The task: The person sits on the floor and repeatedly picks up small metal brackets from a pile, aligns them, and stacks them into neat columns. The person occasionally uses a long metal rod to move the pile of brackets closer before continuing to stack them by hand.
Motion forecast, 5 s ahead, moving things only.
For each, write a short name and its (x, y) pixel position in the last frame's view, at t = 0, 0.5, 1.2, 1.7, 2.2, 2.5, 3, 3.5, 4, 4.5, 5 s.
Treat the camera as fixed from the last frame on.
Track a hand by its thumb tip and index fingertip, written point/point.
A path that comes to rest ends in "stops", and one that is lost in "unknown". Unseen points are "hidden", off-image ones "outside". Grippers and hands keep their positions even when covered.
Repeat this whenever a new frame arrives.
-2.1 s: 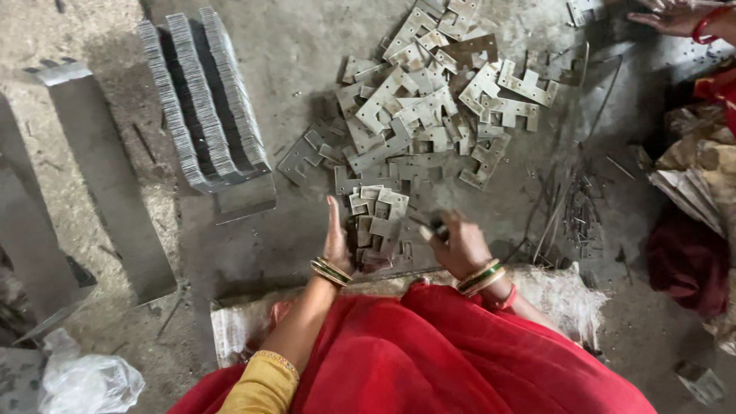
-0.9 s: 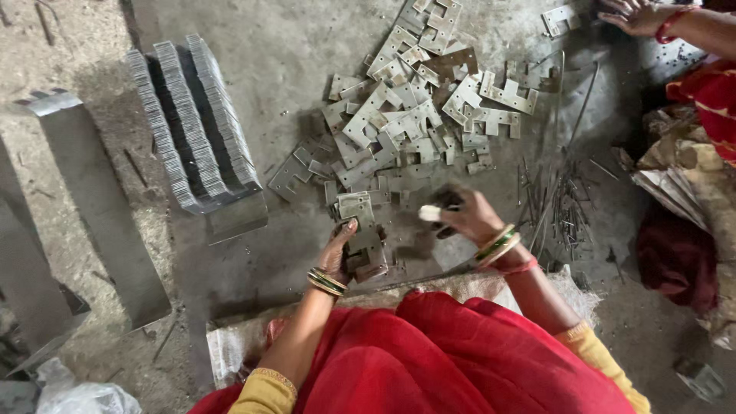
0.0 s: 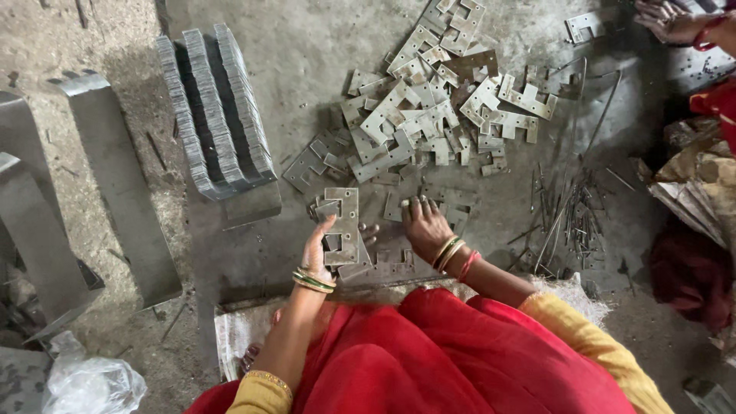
stack of notched metal brackets: (343, 230) (348, 236) (351, 235) (347, 233) (337, 227) (318, 222) (297, 224) (334, 222) (415, 236) (390, 229) (397, 224)
left hand: (331, 218)/(345, 218) (314, 213)/(354, 218) (320, 214)/(356, 218) (319, 213)/(352, 217) (308, 211)/(339, 211) (286, 207)/(325, 206) (260, 214)/(302, 206) (323, 217)/(342, 211) (393, 244)/(396, 232) (368, 224)/(368, 200) (383, 240)/(364, 191)
right hand: (416, 225)/(409, 199) (431, 226)/(428, 203) (430, 215)/(428, 192) (428, 211)/(427, 197) (450, 217)/(450, 198) (399, 266)/(387, 242) (365, 266)/(362, 246) (524, 208)/(552, 195) (407, 252)/(418, 209) (408, 241)/(414, 208) (410, 239)/(428, 201)

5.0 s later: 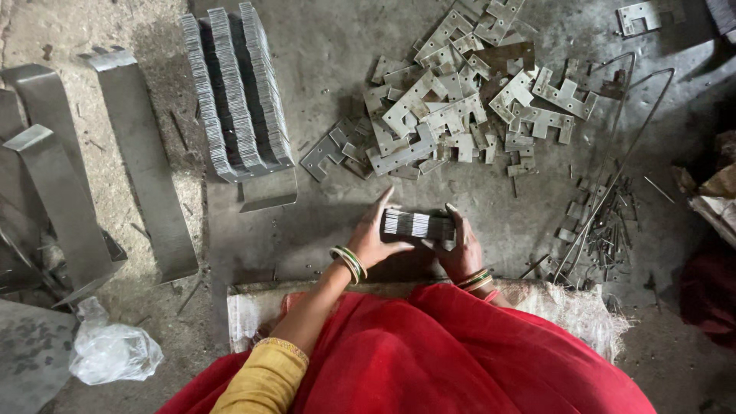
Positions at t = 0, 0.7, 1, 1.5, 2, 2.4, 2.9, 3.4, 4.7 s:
stack of notched metal brackets: (416, 225) (321, 197) (247, 188) (246, 179) (245, 184) (245, 184) hidden hidden hidden
long bent metal rod: (612, 173) (612, 173) (612, 173) (612, 173) (612, 173) (612, 173) (612, 173) (612, 173) (719, 167)
left hand: (400, 240)/(386, 189) (297, 215)/(286, 179) (229, 209)/(197, 166) (230, 202)/(188, 163) (246, 202)/(221, 179) (229, 188)/(194, 159) (357, 182)/(342, 136) (508, 256)/(526, 199) (427, 241)/(422, 221)
right hand: (428, 241)/(450, 205) (355, 210)/(355, 178) (294, 191)/(293, 139) (285, 182)/(285, 142) (293, 198)/(296, 158) (347, 188)/(354, 164) (420, 250)/(385, 204) (633, 227)/(625, 164) (685, 238)/(706, 239)

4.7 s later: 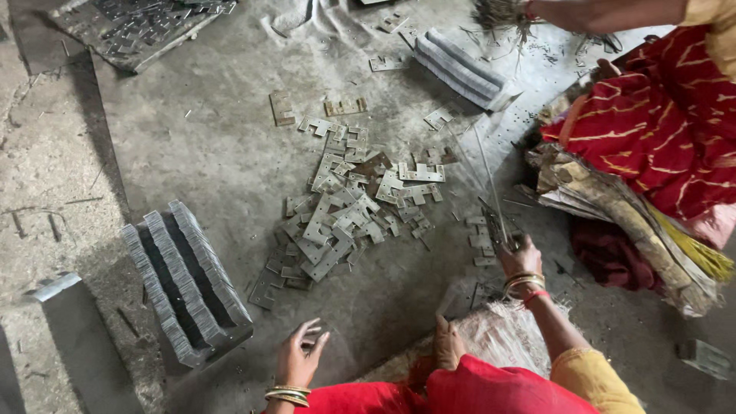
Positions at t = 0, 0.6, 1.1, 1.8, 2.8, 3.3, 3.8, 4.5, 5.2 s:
long bent metal rod: (491, 193) (433, 151) (419, 69) (410, 138) (431, 166) (390, 148) (371, 202) (313, 132) (424, 209)
pile of loose metal brackets: (351, 201) (351, 201) (351, 201) (351, 201) (351, 201) (351, 201) (327, 211) (329, 214) (347, 202)
rusty notched metal bracket: (282, 108) (282, 108) (282, 108) (282, 108) (282, 108) (282, 108) (282, 108) (261, 106) hidden
grey notched metal bracket: (389, 62) (389, 62) (389, 62) (379, 82) hidden hidden hidden hidden hidden
left hand: (327, 336)/(318, 321) (321, 325)/(315, 310) (330, 321)/(314, 298) (329, 321)/(313, 296) (283, 341)/(268, 326) (277, 339)/(265, 328) (277, 341)/(265, 332) (277, 339)/(267, 331) (290, 329)/(280, 322)
right hand: (501, 245)/(516, 239) (440, 190)/(451, 175) (410, 88)/(425, 81) (420, 175)/(416, 166) (423, 196)/(433, 185) (391, 177)/(399, 161) (375, 230)/(379, 217) (325, 162)/(331, 151) (429, 245)/(440, 225)

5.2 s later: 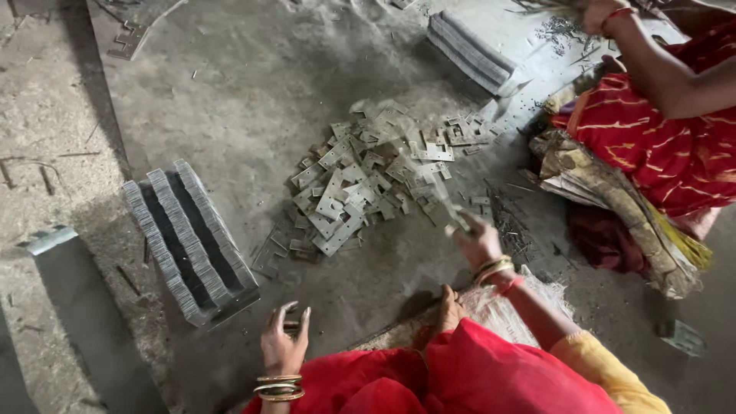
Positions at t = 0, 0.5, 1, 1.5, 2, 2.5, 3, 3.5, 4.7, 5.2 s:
long bent metal rod: (439, 193) (494, 205) (456, 253) (490, 224) (499, 203) (473, 192) stops
pile of loose metal brackets: (362, 182) (363, 187) (363, 187) (363, 187) (363, 187) (347, 183) (324, 195) stops
left hand: (307, 311)/(295, 303) (316, 305)/(305, 299) (328, 319)/(316, 312) (330, 323)/(318, 316) (309, 319)/(298, 314) (277, 329)/(269, 324) (283, 312)/(277, 308) (316, 305)/(317, 302) (279, 299)/(289, 291) (278, 295)/(299, 292)
right hand: (451, 230)/(462, 211) (479, 217)/(493, 207) (456, 310)/(468, 287) (488, 274)/(504, 257) (491, 243)/(504, 223) (413, 196)/(412, 182) (382, 245)/(395, 235) (360, 241)/(343, 236) (373, 248)/(353, 236) (351, 265)/(327, 257)

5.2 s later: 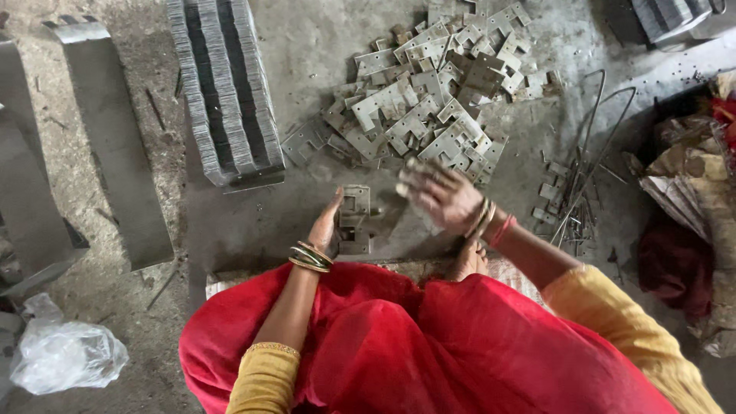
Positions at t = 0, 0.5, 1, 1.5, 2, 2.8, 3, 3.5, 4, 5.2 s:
stack of notched metal brackets: (354, 219) (358, 213) (369, 208) (365, 220) (357, 217) (359, 215) (359, 215) (357, 211) (354, 217) (359, 221)
left hand: (339, 192)/(358, 195) (348, 191)/(366, 191) (366, 200)/(366, 194) (349, 198)/(374, 200) (344, 194)/(364, 195) (343, 192)/(365, 192) (346, 194)/(365, 193) (344, 199)/(346, 195) (342, 199)/(355, 197) (331, 193)/(372, 204)
right hand: (426, 193)/(407, 176) (453, 145)/(436, 134) (456, 170)/(500, 147) (456, 161)/(471, 131) (454, 163)/(459, 147) (445, 182)/(445, 153) (475, 170)/(463, 143) (448, 186)/(454, 154) (479, 151)/(501, 137) (461, 183)/(460, 166)

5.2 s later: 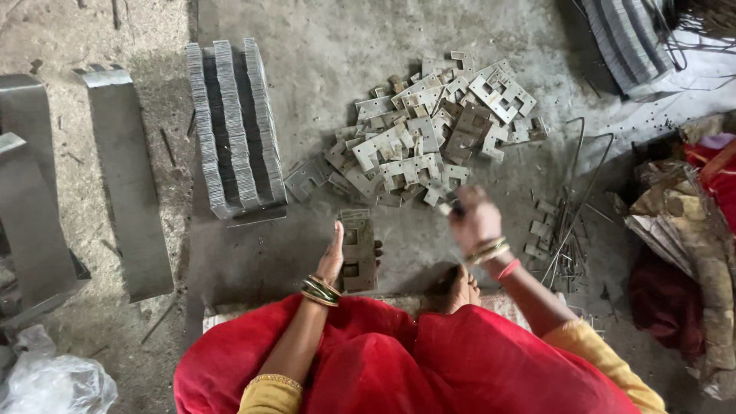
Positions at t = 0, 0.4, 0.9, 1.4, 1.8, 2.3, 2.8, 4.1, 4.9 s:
stack of notched metal brackets: (358, 250) (350, 252) (355, 250) (349, 248) (352, 248) (339, 248) (346, 249) (338, 239) (357, 254)
left hand: (331, 222)/(370, 233) (318, 222)/(361, 231) (336, 223)/(362, 231) (326, 224)/(357, 229) (324, 227)/(330, 225) (309, 228)/(348, 233) (312, 227)/(326, 222) (302, 218)/(344, 215) (334, 228)/(360, 234)
right hand: (455, 213)/(453, 197) (434, 207)/(445, 183) (411, 246)/(414, 236) (422, 197)/(432, 175) (403, 195)/(402, 171) (404, 168)/(383, 163) (361, 195)/(360, 165) (398, 201)/(411, 175) (368, 227)/(369, 217)

